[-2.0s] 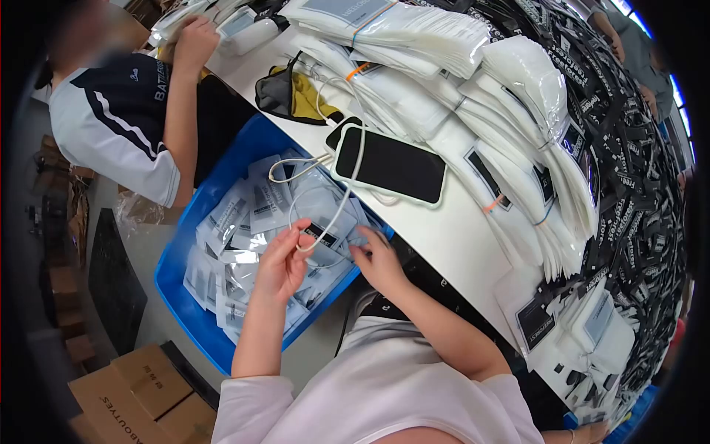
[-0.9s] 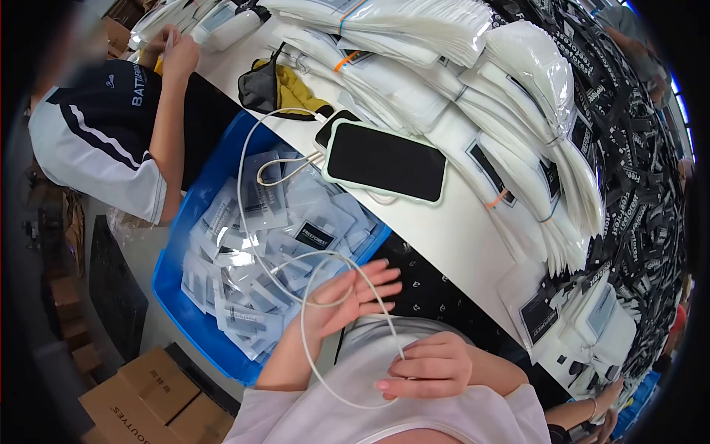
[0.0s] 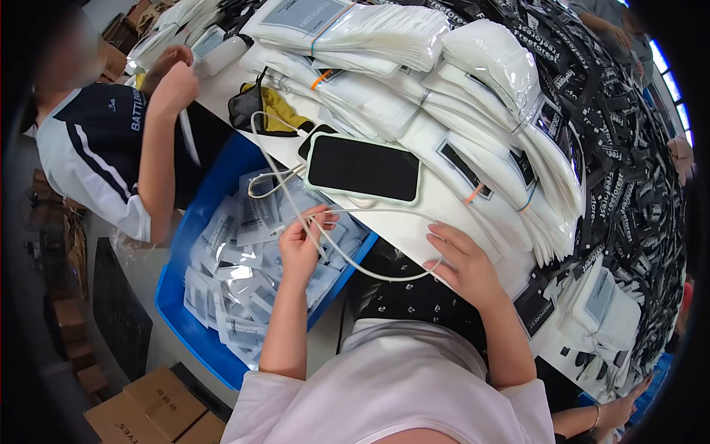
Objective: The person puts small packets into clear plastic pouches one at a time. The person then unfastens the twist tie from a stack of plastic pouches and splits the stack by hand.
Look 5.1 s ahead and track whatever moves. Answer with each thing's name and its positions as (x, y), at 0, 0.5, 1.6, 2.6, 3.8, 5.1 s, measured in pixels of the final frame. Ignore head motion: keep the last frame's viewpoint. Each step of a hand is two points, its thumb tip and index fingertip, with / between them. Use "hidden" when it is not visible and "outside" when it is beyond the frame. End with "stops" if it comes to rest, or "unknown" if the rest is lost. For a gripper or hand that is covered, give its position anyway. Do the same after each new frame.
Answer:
smartphone in pale green case: (363, 169) (363, 169) (352, 160) (371, 187) (373, 177) (382, 181)
white charging cable: (344, 246) (334, 261) (317, 252) (313, 223) (319, 240) (334, 251)
black and white power bank: (316, 142) (316, 142) (304, 143) (326, 164) (328, 150) (335, 150)
left hand: (320, 214)/(325, 207) (327, 216)/(327, 207) (325, 204)/(329, 200) (344, 197)/(333, 180) (336, 247)/(330, 218) (340, 257)/(341, 257)
right hand: (434, 264)/(432, 239) (408, 238)/(407, 199) (330, 187)/(327, 115) (345, 213)/(350, 137) (355, 204)/(351, 138) (403, 266)/(398, 249)

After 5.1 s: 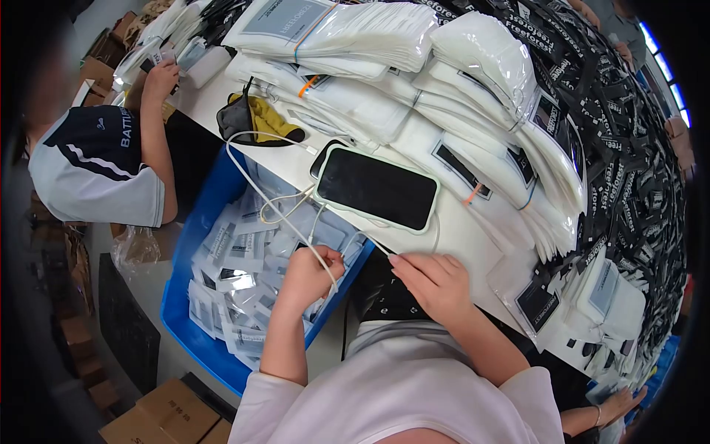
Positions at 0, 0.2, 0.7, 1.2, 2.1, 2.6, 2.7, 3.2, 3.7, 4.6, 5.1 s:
smartphone in pale green case: (377, 188) (377, 188) (377, 188) (377, 188) (396, 185) (405, 188) stops
white charging cable: (333, 261) (351, 267) (351, 284) (356, 248) (393, 239) (389, 222) (385, 226) (384, 244) (374, 219) (368, 194) (368, 194)
left hand: (340, 266)/(341, 265) (370, 265)/(370, 266) (397, 271)/(408, 266) (353, 212)/(358, 221) (376, 184)/(363, 202) (382, 180)/(382, 188) (380, 183)/(384, 187) (361, 205)/(379, 219) (374, 223)/(382, 224) unknown
right hand: (403, 273)/(397, 257) (402, 272)/(401, 251) (406, 292)/(388, 274) (429, 265)/(417, 250) (419, 256)/(412, 239) (409, 245)/(407, 231) (405, 241)/(402, 223) (422, 256)/(425, 237) (428, 239)/(438, 232) (625, 322)/(630, 316) (590, 323)/(608, 297)

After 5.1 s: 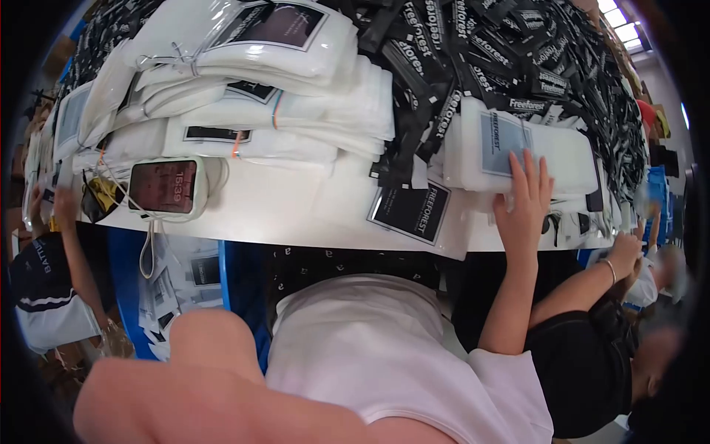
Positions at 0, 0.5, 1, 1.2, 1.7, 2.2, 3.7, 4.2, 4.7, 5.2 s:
tied stack of clear pouches: (521, 153) (521, 153) (521, 153) (525, 156) (526, 152) (536, 165) (186, 8) stops
small bunch of stick packets: hidden hidden hidden hidden hidden hidden hidden hidden (535, 244) (526, 281)

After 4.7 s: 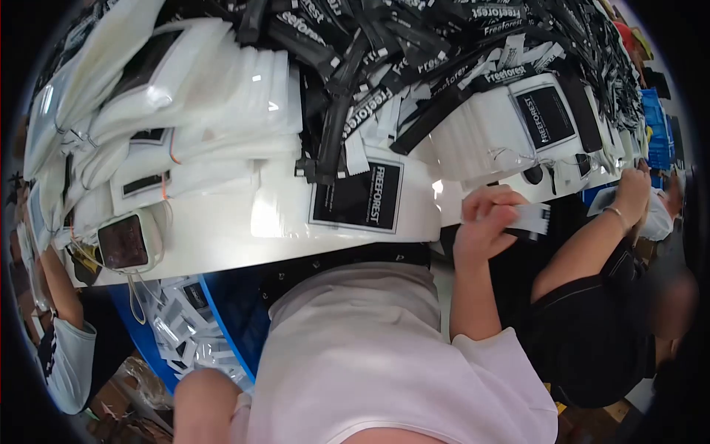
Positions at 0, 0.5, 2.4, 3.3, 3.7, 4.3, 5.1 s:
small bunch of stick packets: (517, 218) (513, 263) (587, 290) (478, 225) (468, 222) (550, 316) (318, 366)
clear pouch with black label: (363, 195) (363, 195) (363, 195) (363, 195) (387, 192) (471, 220) (265, 339)
right hand: (514, 213)/(494, 197) (527, 248)/(506, 242) (640, 388)/(634, 354) (447, 219)/(454, 239) (431, 219)/(447, 196) (513, 298)/(529, 292) (313, 374)/(289, 349)

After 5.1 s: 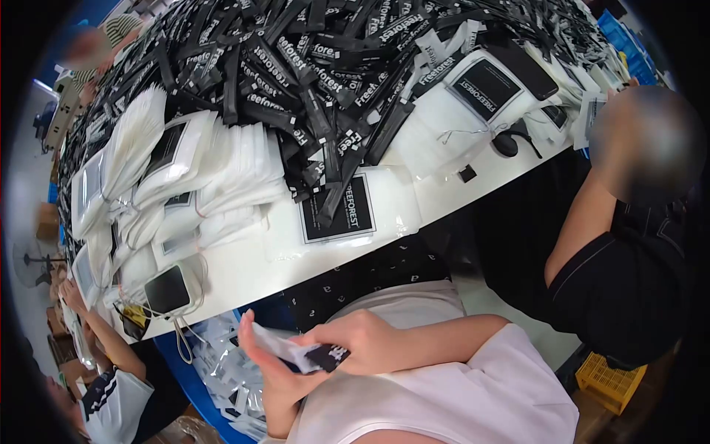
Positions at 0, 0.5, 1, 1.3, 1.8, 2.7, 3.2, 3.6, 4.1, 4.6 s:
small bunch of stick packets: (324, 356) (335, 325) (327, 278) (304, 303) (304, 312) (286, 317) hidden hidden hidden hidden
clear pouch with black label: (286, 347) (297, 341) (287, 321) (279, 321) (276, 312) (270, 316) hidden hidden hidden hidden
small bunch of stick packets: hidden hidden hidden hidden hidden hidden hidden hidden (447, 28) (470, 185)
clear pouch with black label: (345, 209) (345, 209) (345, 209) (345, 209) (345, 209) (345, 209) (345, 209) (345, 209) (345, 209) (362, 202)
left hand: (340, 364)/(236, 325) (330, 354)/(291, 312) (332, 333)/(264, 289) (342, 328)/(251, 284) (340, 330)/(265, 277) (281, 320)/(276, 310) (238, 376)/(213, 358) (341, 250)/(333, 222) (333, 243)/(328, 225) (327, 244)/(329, 218)
right hand: (322, 365)/(295, 339) (316, 350)/(314, 335) (329, 292)/(315, 286) (302, 310)/(267, 289) (321, 327)/(310, 304) (298, 316)/(288, 306) (329, 219)/(313, 211) (360, 163)/(356, 148) (454, 9)/(453, 23) (454, 179)/(450, 194)

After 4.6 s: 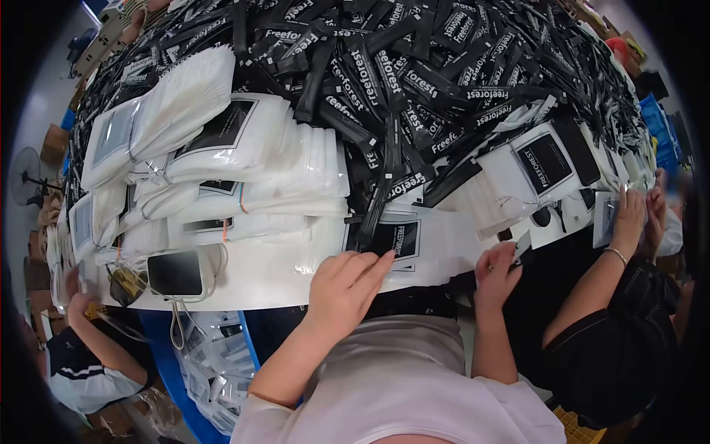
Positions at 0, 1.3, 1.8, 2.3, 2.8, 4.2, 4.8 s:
small bunch of stick packets: (513, 253) (413, 337) (279, 367) (369, 354) (348, 361) hidden hidden
clear pouch with black label: (408, 239) (319, 358) (306, 348) (348, 345) (337, 346) (220, 381) (220, 381)
left hand: (379, 278)/(392, 256) (355, 376)/(321, 333) (321, 388)/(284, 316) (377, 371)/(340, 314) (356, 369)/(318, 305) (370, 304)/(377, 281) (385, 273)/(391, 259)
right hand: (501, 245)/(492, 256) (426, 344)/(417, 328) (294, 371)/(274, 339) (372, 374)/(373, 348) (381, 367)/(374, 360) (430, 236)/(427, 218) (519, 203)/(515, 209)

